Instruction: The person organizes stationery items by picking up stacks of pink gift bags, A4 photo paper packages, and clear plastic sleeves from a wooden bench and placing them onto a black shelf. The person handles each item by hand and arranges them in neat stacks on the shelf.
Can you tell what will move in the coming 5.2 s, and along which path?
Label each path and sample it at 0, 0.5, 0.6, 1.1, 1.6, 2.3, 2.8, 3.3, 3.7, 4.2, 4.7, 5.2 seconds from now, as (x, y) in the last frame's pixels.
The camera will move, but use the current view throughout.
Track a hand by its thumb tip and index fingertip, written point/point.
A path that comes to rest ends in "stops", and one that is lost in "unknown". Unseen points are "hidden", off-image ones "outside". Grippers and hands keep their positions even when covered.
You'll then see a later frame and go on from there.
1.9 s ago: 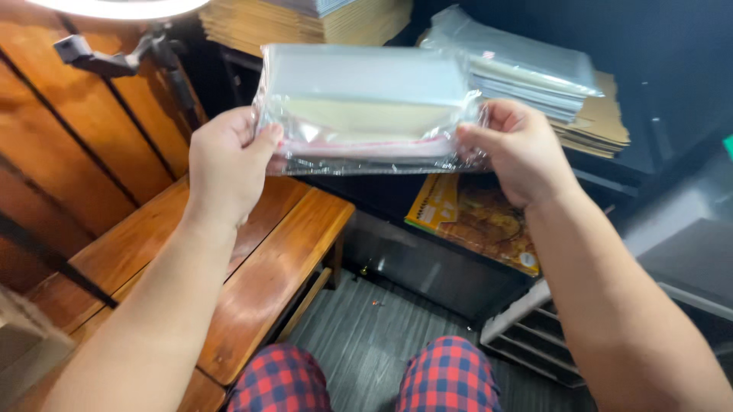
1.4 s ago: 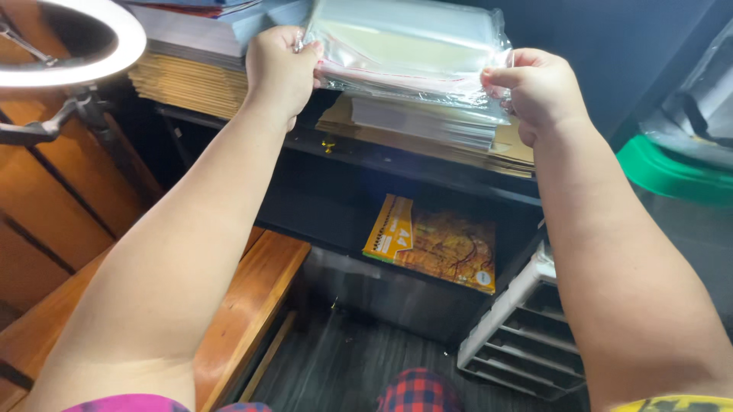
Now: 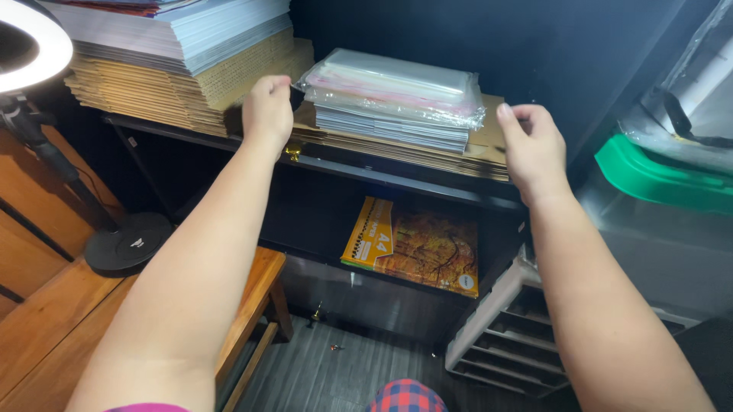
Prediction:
large pack of clear plastic sleeves: (392, 87) (392, 87) (392, 87) (393, 90) (371, 78) stops
stack of flat brown cardboard and white paper bags: (395, 137) (396, 145) (396, 142) (390, 145) (369, 126) (371, 113) stops
left hand: (279, 84)/(289, 77) (321, 142)/(313, 128) (321, 141)/(313, 129) (329, 143)/(315, 131) (315, 127)/(301, 117) (318, 114)/(286, 106) (311, 115)/(287, 109) (311, 111)/(288, 106) (313, 113)/(288, 104) (310, 114)/(283, 103) (289, 116)/(290, 117) (263, 370)/(269, 368)
right hand: (504, 109)/(506, 119) (482, 172)/(504, 152) (481, 173)/(505, 153) (474, 176)/(502, 159) (451, 157)/(475, 142) (448, 138)/(463, 125) (433, 140)/(465, 122) (437, 136)/(463, 121) (430, 136)/(457, 121) (430, 133)/(457, 122) (426, 121)/(458, 122) (451, 122)/(467, 115)

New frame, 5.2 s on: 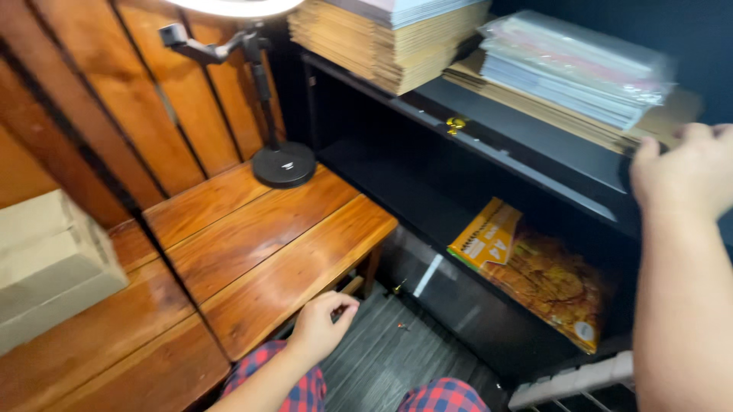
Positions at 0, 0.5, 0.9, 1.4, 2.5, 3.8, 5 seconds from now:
small pack of clear sleeves with pink strip: hidden outside outside outside outside (189, 306) (329, 207)
stack of small clear sleeve packs: hidden outside outside outside outside (200, 335) (331, 231)
left hand: (353, 307)/(358, 309) (240, 346)/(247, 344) outside outside outside (192, 363)/(191, 338) (328, 239)/(306, 241)
right hand: (648, 138)/(675, 135) (496, 151)/(500, 145) (229, 248)/(228, 244) outside/(19, 378) outside (238, 347)/(237, 345) (345, 237)/(379, 213)

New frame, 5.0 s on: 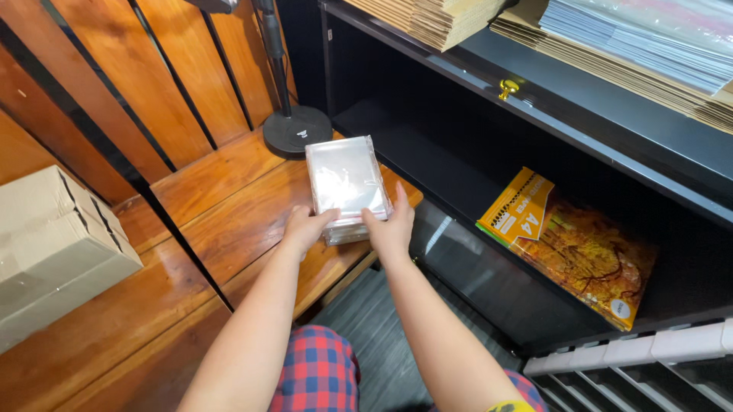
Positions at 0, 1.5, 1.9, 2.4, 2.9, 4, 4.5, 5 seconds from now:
small pack of clear sleeves with pink strip: (346, 180) (342, 183) (340, 182) (337, 185) (345, 194) (350, 197) (351, 201) (409, 168)
left hand: (345, 215)/(320, 215) (323, 212)/(312, 209) (316, 214)/(314, 212) (314, 217)/(313, 210) (317, 222)/(314, 224) (325, 228)/(316, 215) (325, 226)/(317, 216) (369, 213)/(360, 187)
right hand: (364, 213)/(400, 186) (357, 217)/(365, 202) (360, 215)/(387, 198) (371, 213)/(382, 213) (376, 226)/(383, 228) (381, 218)/(386, 212) (381, 228)/(387, 220) (448, 219)/(455, 205)

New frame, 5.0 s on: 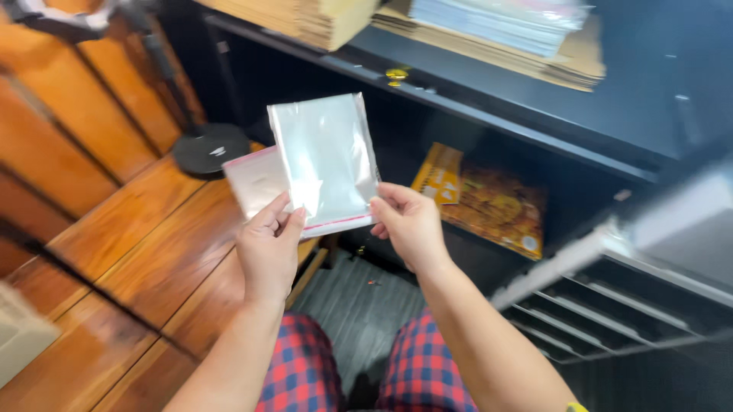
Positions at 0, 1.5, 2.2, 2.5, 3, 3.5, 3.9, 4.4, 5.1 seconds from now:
small pack of clear sleeves with pink strip: (326, 162) (640, 116) (637, 117) (635, 113) (636, 106) (641, 103) (619, 107) stops
small labeled pack of clear sleeves with pink strip: (257, 183) (257, 183) (257, 183) (257, 183) (257, 183) (257, 183) (257, 183) (257, 183) (274, 191)
left hand: (298, 213)/(284, 191) (595, 123)/(586, 114) (596, 129)/(582, 117) (599, 147)/(597, 130) (603, 132)/(606, 127) (597, 138)/(605, 125) (490, 186)/(492, 173) (264, 228)/(263, 221) (254, 232)/(250, 224)
right hand: (374, 201)/(378, 187) (695, 165)/(694, 160) (686, 164)/(696, 159) (672, 168)/(685, 161) (669, 161)/(677, 151) (658, 166)/(677, 148) (565, 179)/(569, 168) (384, 225)/(382, 220) (316, 214)/(321, 206)

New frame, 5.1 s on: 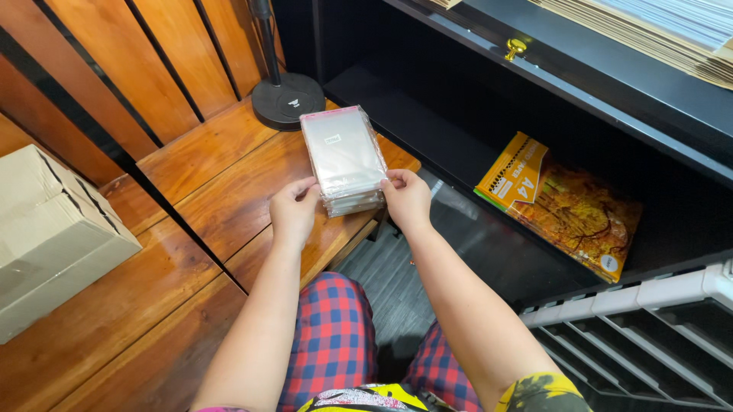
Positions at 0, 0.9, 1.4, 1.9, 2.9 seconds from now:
small labeled pack of clear sleeves with pink strip: (344, 151) (344, 154) (343, 164) (343, 166) (422, 122)
left hand: (319, 188)/(316, 179) (322, 186)/(313, 189) (317, 195)/(313, 195) (320, 198)/(316, 195) (383, 182)/(375, 162)
right hand: (383, 182)/(388, 175) (379, 184)/(383, 187) (373, 192)/(385, 190) (375, 194)/(378, 193) (464, 191)/(473, 170)

